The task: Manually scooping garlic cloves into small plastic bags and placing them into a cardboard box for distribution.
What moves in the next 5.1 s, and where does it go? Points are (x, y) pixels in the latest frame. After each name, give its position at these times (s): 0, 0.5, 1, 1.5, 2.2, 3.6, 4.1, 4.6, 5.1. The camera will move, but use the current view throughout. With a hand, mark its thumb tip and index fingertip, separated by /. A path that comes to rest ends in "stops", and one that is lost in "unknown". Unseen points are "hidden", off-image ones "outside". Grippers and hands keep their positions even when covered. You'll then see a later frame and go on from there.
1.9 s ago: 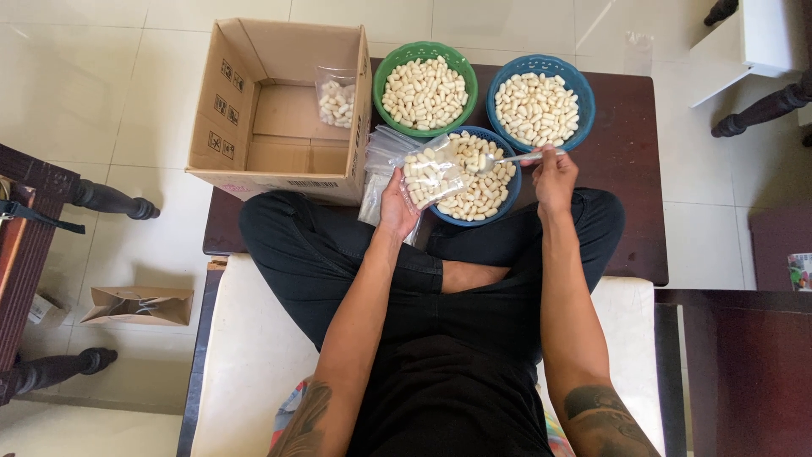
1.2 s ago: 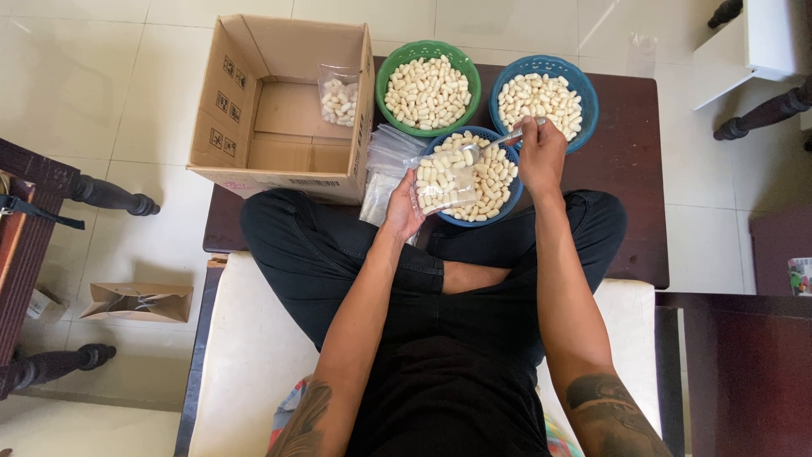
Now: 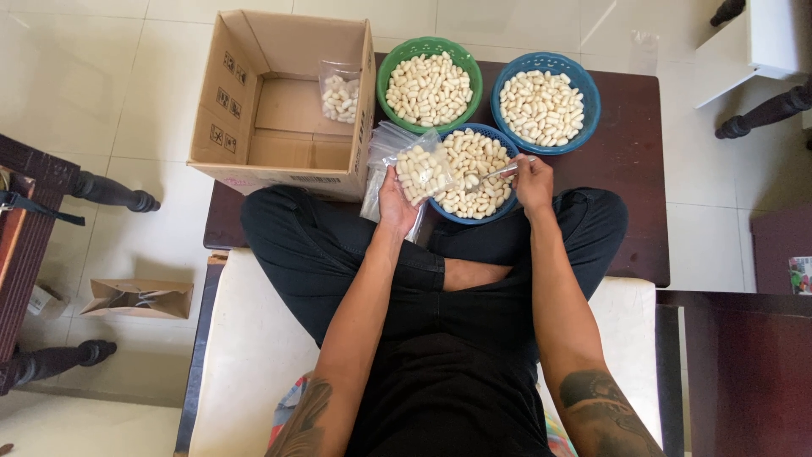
metal spoon: (497, 174) (517, 152) (498, 141) (502, 151) (506, 153) (508, 170) stops
small clear zip bag: (422, 170) (434, 174) (441, 179) (433, 171) (435, 172) (431, 171) (435, 170) (428, 168) (308, 68)
left hand: (389, 164)/(409, 157) (399, 164)/(418, 159) (407, 166)/(426, 161) (398, 164)/(419, 158) (402, 163)/(422, 159) (431, 174)/(425, 160) (434, 175)/(430, 161) (429, 181)/(424, 165) (293, 90)/(262, 56)
right hand: (521, 154)/(508, 161) (550, 135)/(536, 146) (526, 123)/(510, 134) (530, 126)/(514, 139) (536, 129)/(519, 142) (451, 171)/(457, 164) (458, 162)/(469, 148) (442, 171)/(448, 158) (323, 68)/(321, 59)

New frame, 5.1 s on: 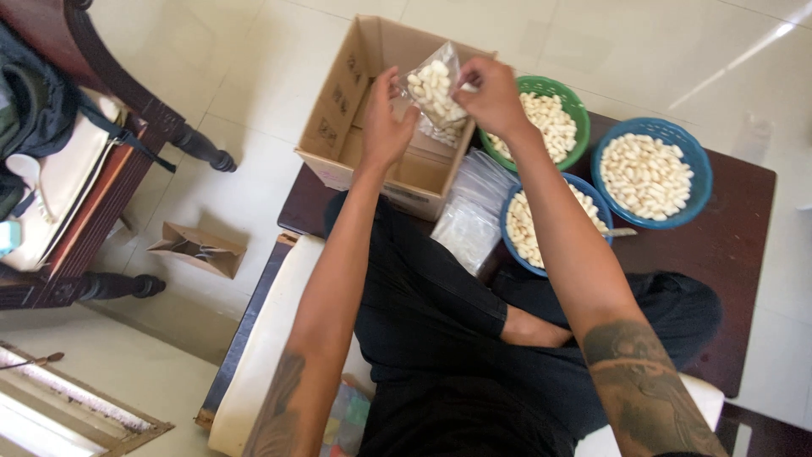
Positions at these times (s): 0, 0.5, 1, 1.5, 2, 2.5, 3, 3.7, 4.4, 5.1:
small clear zip bag: (435, 89) (432, 131) (435, 129) stops
small clear zip bag: hidden hidden hidden (475, 234) (546, 220) (536, 245) (535, 249) (523, 249) (523, 248) (554, 265)
left hand: (417, 107)/(398, 69) (423, 148)/(417, 146) (429, 125)/(431, 115) (485, 222)/(488, 219) (505, 222)/(507, 208) (508, 232)/(516, 229) (502, 229)/(514, 229) (491, 215)/(508, 204) (480, 213)/(522, 211) (540, 317)/(554, 229)
right hand: (452, 92)/(453, 85) (436, 126)/(440, 124) (435, 99)/(442, 93) (482, 230)/(482, 221) (553, 246)/(559, 251) (553, 265)/(551, 252) (582, 268)/(542, 233) (497, 296)/(512, 249) (558, 257)/(562, 252) (575, 243)/(579, 222)

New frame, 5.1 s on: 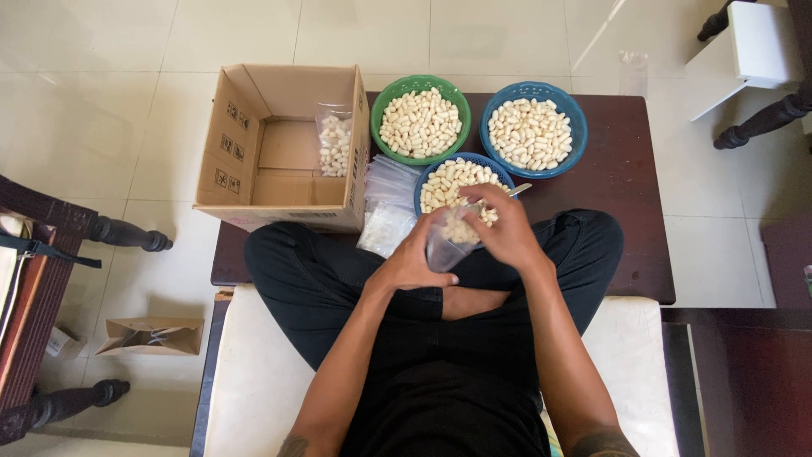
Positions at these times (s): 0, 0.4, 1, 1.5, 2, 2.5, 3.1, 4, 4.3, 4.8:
metal spoon: (511, 193) (489, 205) (469, 202) (470, 208) (508, 175) (504, 178) (504, 187) (503, 196) (491, 208) (487, 196)
small clear zip bag: (452, 239) (414, 210) (413, 207) (422, 207) (427, 207) (425, 206) (435, 203) (403, 207) (408, 204) (416, 204)
left hand: (457, 289)/(447, 207) (439, 240)/(408, 189) (439, 238)/(395, 183) (440, 236)/(402, 181) (437, 241)/(409, 186) (437, 237)/(406, 184) (390, 203)/(390, 182) (380, 194)/(393, 201) stops
right hand: (460, 213)/(455, 194) (514, 186)/(537, 175) (486, 186)/(482, 197) (483, 191)/(478, 204) (541, 160)/(531, 166) (534, 153)/(510, 154) (452, 187)/(449, 187) (513, 178)/(500, 193) (495, 194)/(491, 203) (508, 180)/(498, 187)

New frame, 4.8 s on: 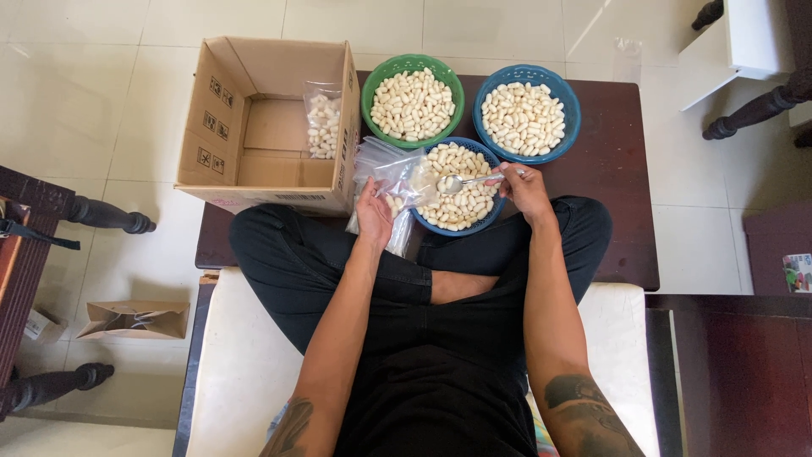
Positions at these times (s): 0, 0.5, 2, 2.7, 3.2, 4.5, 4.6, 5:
metal spoon: (480, 179) (479, 173) (475, 182) (486, 171) (460, 174) (466, 189) (469, 187) (491, 178)
left hand: (368, 175)/(384, 181) (382, 177)/(389, 180) (387, 177)/(386, 178) (388, 178)/(390, 178) (401, 185)/(394, 179) (407, 199)/(391, 173) (406, 202)/(392, 173) (412, 208)/(395, 176)
right hand: (500, 163)/(490, 170) (501, 154)/(490, 161) (488, 171)/(481, 178) (512, 158)/(499, 163) (477, 153)/(469, 162) (475, 191)/(477, 191) (478, 191)/(479, 191) (506, 182)/(504, 182)

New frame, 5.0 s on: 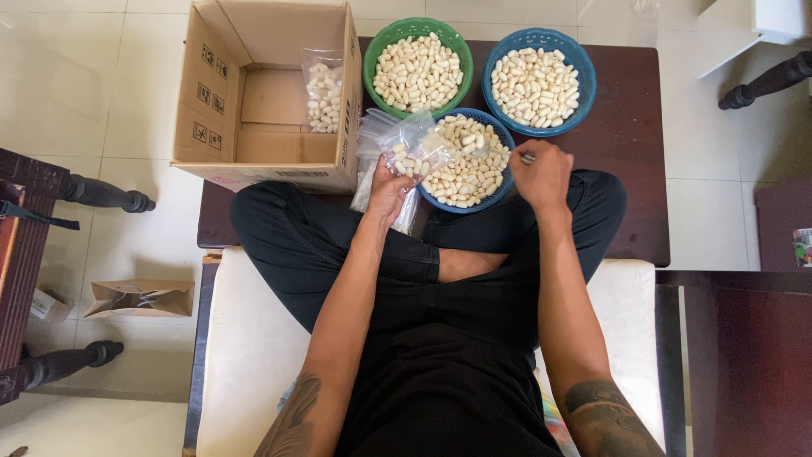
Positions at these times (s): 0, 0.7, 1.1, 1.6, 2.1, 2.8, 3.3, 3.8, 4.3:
metal spoon: (501, 151) (465, 140) (486, 144) (481, 158) (493, 149) (453, 147) (474, 167) (474, 163) (487, 141)
small clear zip bag: (416, 149) (428, 160) (412, 153) (419, 158) (422, 156) (425, 166) (401, 148) (409, 152) (414, 152)
left hand: (418, 183)/(400, 150) (415, 171)/(413, 155) (390, 151)/(393, 153) (387, 147)/(406, 151) (389, 148)/(408, 152) (416, 162)/(418, 156) (390, 150)/(393, 145) (392, 151)/(402, 146) (397, 150)/(403, 144)
right hand: (516, 155)/(514, 155) (481, 142)/(476, 142) (505, 152)/(500, 147) (495, 166)/(493, 165) (510, 154)/(505, 150) (469, 146)/(462, 146) (488, 172)/(485, 169) (500, 165)/(495, 167) (509, 147)/(504, 146)

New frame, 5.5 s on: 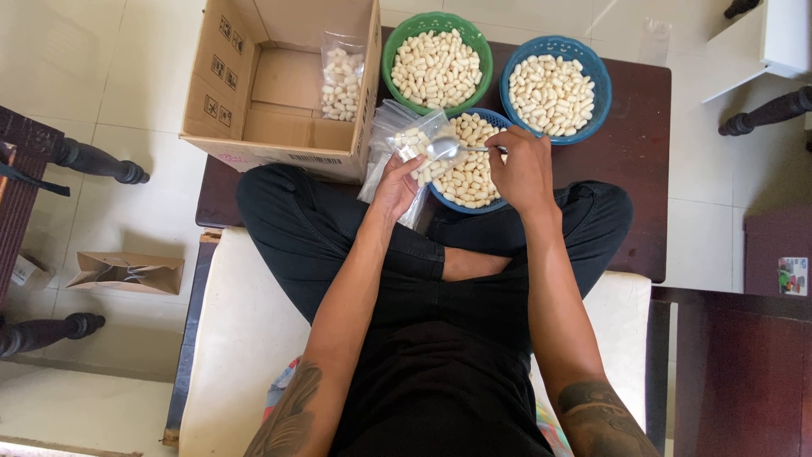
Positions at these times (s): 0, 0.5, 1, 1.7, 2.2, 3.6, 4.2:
metal spoon: (471, 149) (505, 155) (490, 169) (508, 149) (507, 149) (488, 169) (502, 162)
left hand: (422, 157)/(419, 139) (425, 154)/(419, 139) (425, 160)/(418, 139) (393, 136)/(425, 133) (386, 138)/(418, 134) (413, 154)/(410, 135) (392, 136)/(420, 133)
right hand: (495, 148)/(485, 146) (530, 161)/(525, 159) (507, 174)/(502, 174) (527, 150)/(523, 149) (528, 152)/(524, 151) (506, 173)/(502, 170) (523, 165)/(519, 162)

